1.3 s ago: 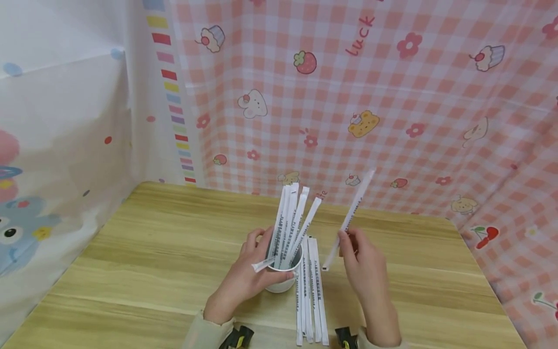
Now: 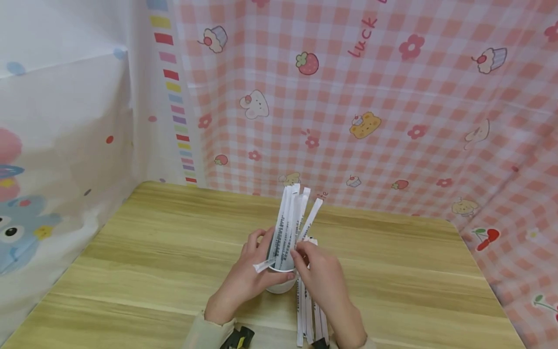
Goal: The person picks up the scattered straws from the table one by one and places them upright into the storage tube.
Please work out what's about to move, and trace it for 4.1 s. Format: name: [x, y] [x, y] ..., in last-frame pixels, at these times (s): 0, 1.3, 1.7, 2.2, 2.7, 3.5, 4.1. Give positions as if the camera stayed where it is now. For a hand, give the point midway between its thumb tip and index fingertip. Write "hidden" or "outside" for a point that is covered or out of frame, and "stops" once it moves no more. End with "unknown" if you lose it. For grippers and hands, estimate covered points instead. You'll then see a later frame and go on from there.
white paper-wrapped straw: [322, 312] [322, 312] [322, 312] [322, 312] [316, 289] [322, 286] [339, 257]
right hand: [291, 248] [319, 235] [328, 242] [318, 261] [311, 275] [319, 269] [336, 247]

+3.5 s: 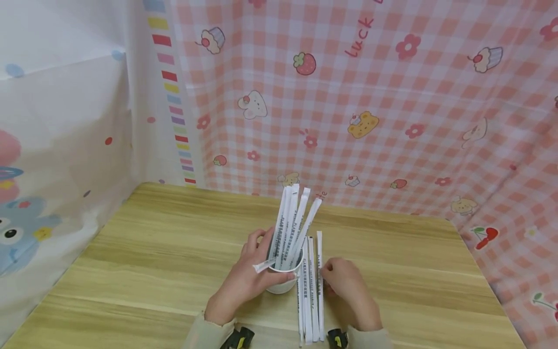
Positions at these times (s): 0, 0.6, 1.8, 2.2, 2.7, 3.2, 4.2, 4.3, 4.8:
white paper-wrapped straw: [320, 285] [336, 256] [308, 230] stops
right hand: [318, 269] [335, 247] [306, 242] [298, 247] [300, 246] [317, 239] [309, 271] [308, 274] [308, 277]

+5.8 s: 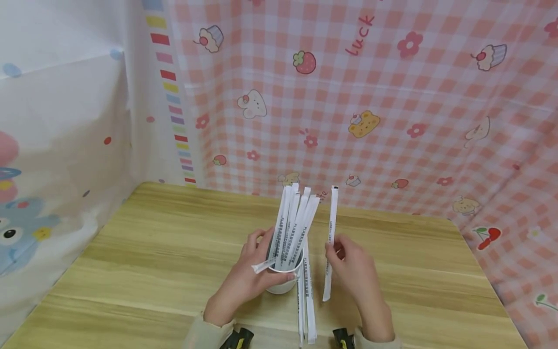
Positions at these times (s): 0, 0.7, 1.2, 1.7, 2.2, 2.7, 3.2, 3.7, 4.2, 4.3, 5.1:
white paper-wrapped straw: [330, 242] [346, 224] [329, 230] [312, 229] stops
right hand: [324, 242] [332, 232] [312, 236] [300, 242] [298, 247] [304, 241] [318, 244] [315, 264] [309, 276] stops

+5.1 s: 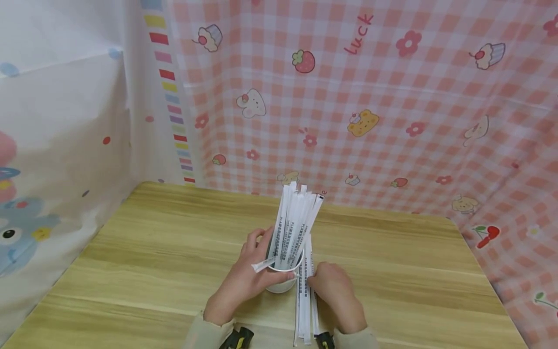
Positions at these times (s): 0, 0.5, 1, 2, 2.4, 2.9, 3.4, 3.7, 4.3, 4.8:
white paper-wrapped straw: [313, 285] [322, 274] [332, 241] [320, 229] [305, 230] [303, 232] [309, 233] stops
right hand: [312, 279] [319, 268] [328, 242] [310, 237] [297, 248] [295, 251] [304, 245] [313, 244] [306, 269] [301, 278]

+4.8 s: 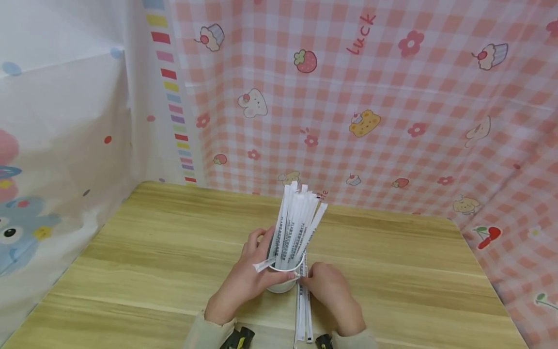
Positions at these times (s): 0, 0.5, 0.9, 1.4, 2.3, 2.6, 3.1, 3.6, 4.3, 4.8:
white paper-wrapped straw: [308, 293] [309, 293] [321, 275] [329, 242] [330, 236] [316, 230] [305, 231] [304, 233] [309, 236] [309, 236]
right hand: [302, 278] [305, 276] [316, 264] [323, 240] [314, 239] [304, 244] [294, 251] [296, 249] [327, 232] [307, 265]

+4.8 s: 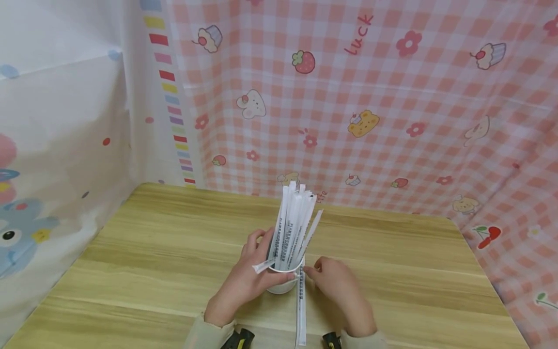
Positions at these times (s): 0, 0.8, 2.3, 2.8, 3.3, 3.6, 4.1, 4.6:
white paper-wrapped straw: [302, 295] [300, 298] [347, 225] [341, 232] [314, 228] [302, 233] stops
right hand: [306, 266] [300, 281] [337, 233] [324, 239] [305, 242] [299, 247] [299, 249] [314, 240]

